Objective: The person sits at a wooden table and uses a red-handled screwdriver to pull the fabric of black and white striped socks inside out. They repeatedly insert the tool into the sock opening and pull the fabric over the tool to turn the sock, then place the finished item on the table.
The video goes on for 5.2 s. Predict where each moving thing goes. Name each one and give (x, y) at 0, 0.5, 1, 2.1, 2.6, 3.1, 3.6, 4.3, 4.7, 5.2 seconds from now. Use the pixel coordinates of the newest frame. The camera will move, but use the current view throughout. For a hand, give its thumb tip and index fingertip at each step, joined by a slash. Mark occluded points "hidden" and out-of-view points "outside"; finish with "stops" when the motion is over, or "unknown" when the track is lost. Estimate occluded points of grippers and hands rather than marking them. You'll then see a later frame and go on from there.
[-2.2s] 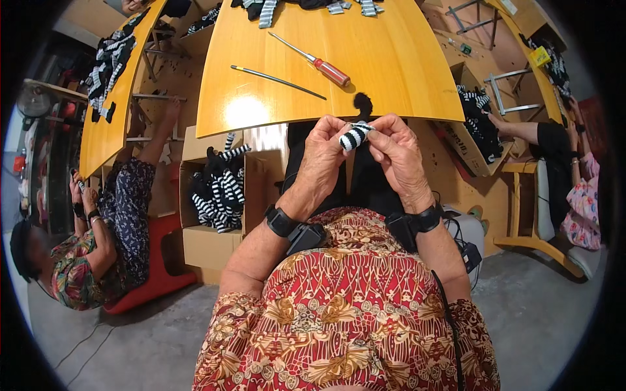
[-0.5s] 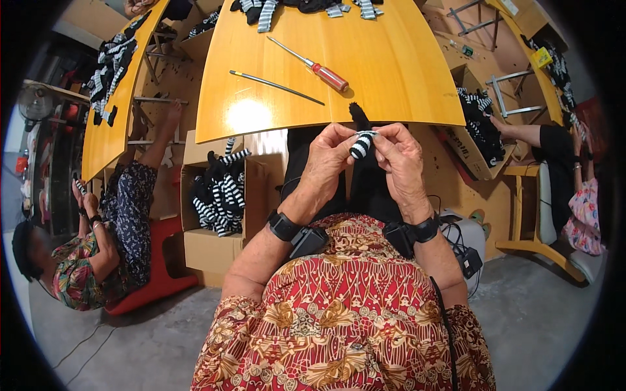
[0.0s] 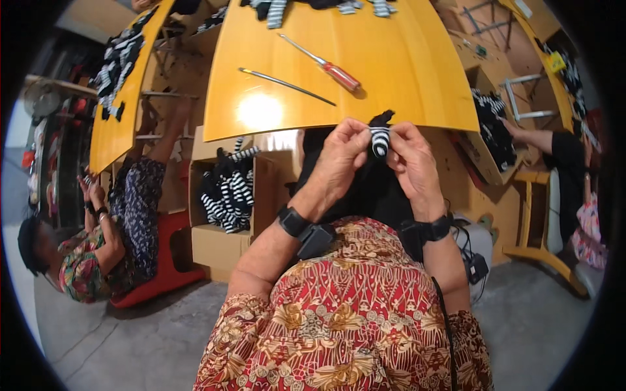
black and white striped sock: (379, 136) (378, 151) (370, 146) (372, 150) (383, 161) (368, 148) (368, 152) (356, 143) (355, 159) (362, 148)
left hand: (369, 135)/(367, 136) (371, 146)/(369, 145) (362, 140)/(361, 138) (362, 139)/(362, 139) (375, 154)/(380, 153) (361, 140)/(361, 138) (357, 140)/(360, 141) (346, 127)/(350, 131) (352, 136)/(358, 140) (356, 142)/(355, 139)
right hand: (392, 137)/(391, 138) (392, 145)/(392, 144) (384, 143)/(382, 148) (387, 141)/(389, 144) (386, 134)/(388, 137) (381, 137)/(382, 137) (381, 135)/(380, 141) (377, 133)/(377, 142) (378, 140)/(377, 147) (375, 137)/(376, 149)

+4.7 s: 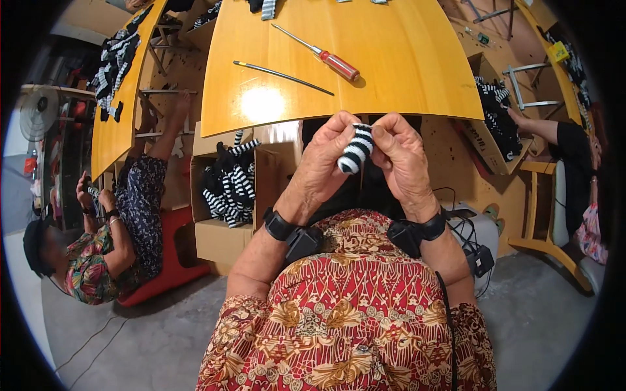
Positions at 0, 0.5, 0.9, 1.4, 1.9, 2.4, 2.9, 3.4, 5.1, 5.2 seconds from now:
black and white striped sock: (357, 148) (363, 135) (376, 143) (343, 137) (289, 113) (270, 101) (281, 89) (287, 90) (285, 40) (283, 30)
red-handled screwdriver: (321, 54) (321, 54) (321, 54) (321, 54) (318, 54) (343, 72) (366, 156) (370, 160) (373, 139) (374, 136)
left hand: (352, 123)/(360, 127) (357, 129)/(356, 126) (355, 134)/(359, 122) (358, 151)/(354, 125) (283, 100)/(295, 96) (249, 88)/(262, 87) (257, 78)/(276, 75) (258, 73)/(277, 72) (320, 59)/(341, 70) (338, 66)/(357, 80)
right hand: (380, 127)/(380, 134) (377, 124)/(379, 136) (377, 124)/(375, 133) (362, 128)/(361, 137) (336, 56)/(339, 38) (366, 94)/(350, 66) (390, 181)/(377, 152) (394, 186)/(382, 160) (390, 164)/(383, 139) (389, 158)/(382, 133)

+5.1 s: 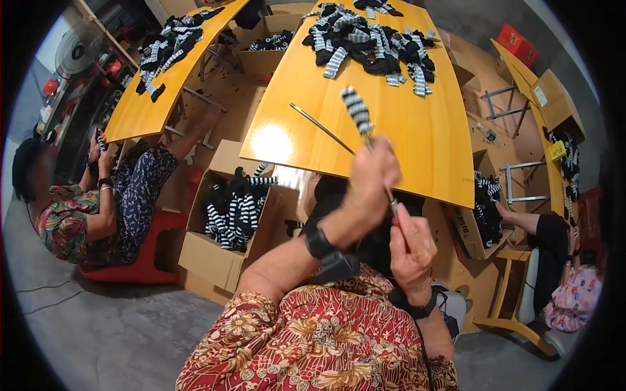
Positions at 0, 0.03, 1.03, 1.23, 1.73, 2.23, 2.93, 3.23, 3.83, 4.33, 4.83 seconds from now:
black and white striped sock: (357, 110) (357, 101) (353, 119) (359, 114) (346, 107) (335, 110) (355, 89) (356, 108) (344, 146) (343, 149) (355, 157)
red-handled screwdriver: (393, 205) (395, 203) (387, 208) (386, 202) (377, 194) (374, 191) (383, 168) (379, 175) (371, 196) (379, 194) (383, 190)
left hand: (378, 136)/(387, 148) (389, 145)/(396, 159) (349, 97)/(352, 97) (346, 93)/(358, 94) (330, 94)/(353, 91) (300, 89)/(342, 81) (364, 95)/(386, 102) (370, 118)/(390, 127) (323, 93)/(339, 89) (318, 100)/(334, 98) (342, 108)/(362, 110)
right hand: (399, 227)/(402, 206) (400, 222)/(402, 202) (395, 234)/(397, 210) (392, 229)/(395, 206) (382, 221)/(385, 197) (385, 217)/(387, 194) (390, 196)/(391, 174) (382, 191)/(387, 173) (375, 212)/(382, 195) (388, 207)/(387, 192) (388, 199)/(387, 187)

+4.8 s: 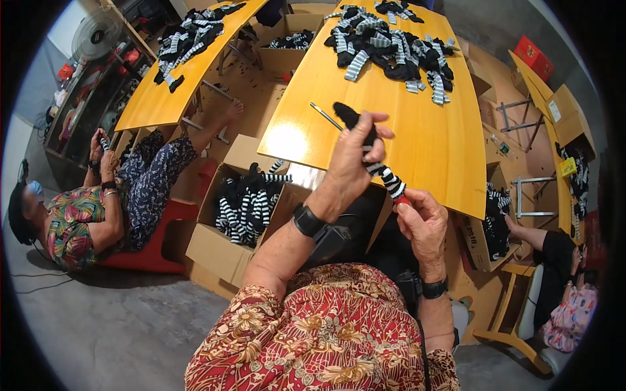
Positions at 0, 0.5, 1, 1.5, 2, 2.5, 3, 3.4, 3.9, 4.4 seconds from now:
black and white striped sock: (373, 161) (371, 153) (365, 148) (373, 139) (387, 148) (381, 151) (391, 147) (359, 162) (385, 167) (326, 147)
red-handled screwdriver: (398, 196) (404, 194) (401, 202) (406, 204) (407, 208) (401, 205) (414, 205) (402, 222) (401, 220) (434, 186)
left hand: (364, 112)/(382, 116) (348, 106)/(371, 105) (335, 115)/(343, 109) (338, 112)/(341, 109) (368, 133)/(363, 123) (361, 135)/(354, 126) (361, 152)/(350, 108) (341, 135)/(339, 127) (372, 150)/(377, 147) (314, 119)/(312, 106)
right hand: (402, 205)/(402, 193) (411, 202)/(408, 189) (409, 219)/(409, 203) (411, 227)/(413, 209) (409, 220)/(412, 204) (407, 215)/(407, 200) (424, 214)/(420, 202) (420, 233)/(409, 224) (410, 223)/(405, 209) (443, 203)/(442, 195)

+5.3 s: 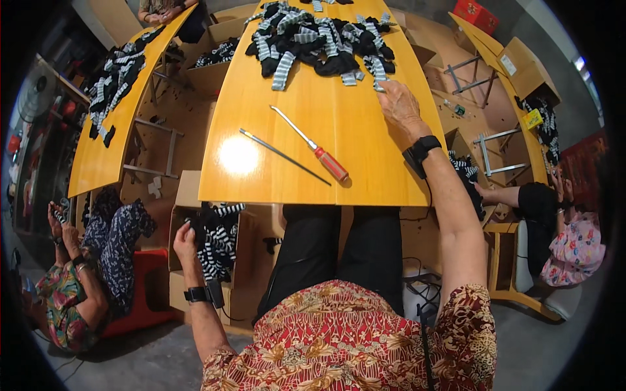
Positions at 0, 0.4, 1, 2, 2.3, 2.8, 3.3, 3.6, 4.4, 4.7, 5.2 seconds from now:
black and white striped sock: (376, 68) (377, 78) (376, 215) (383, 292) (376, 277) (368, 267) (373, 271) (375, 262) (364, 269) (361, 269) (350, 257)
left hand: (192, 229)/(189, 223) (184, 237)/(175, 232) (335, 210)/(337, 190) (364, 236)/(363, 228) (363, 232)/(356, 226) (352, 223)/(350, 223) (359, 233)/(361, 230) (367, 228)/(359, 226) (350, 232)/(354, 229) (344, 232)/(347, 230) (332, 217)/(334, 216)
right hand: (382, 93)/(381, 86) (382, 101)/(381, 97) (410, 172)/(404, 169) (379, 225)/(375, 230) (371, 235)/(371, 233) (364, 227)/(365, 226) (366, 230)/(366, 231) (368, 226)/(368, 225) (365, 233)/(365, 234) (362, 226)/(361, 227) (355, 223)/(354, 225)

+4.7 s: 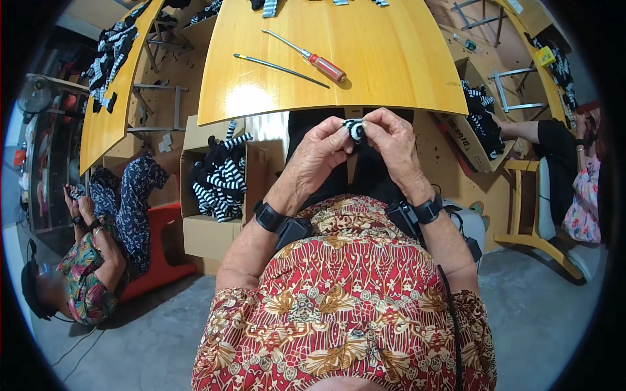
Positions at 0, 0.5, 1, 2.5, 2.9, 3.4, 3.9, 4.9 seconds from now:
left hand: (346, 128)/(351, 127) (334, 117)/(337, 116) (342, 129)/(342, 125) (346, 129)/(345, 130) (348, 128)/(346, 129) (346, 129)/(344, 132) (348, 130)/(347, 129) (351, 129)/(349, 130)

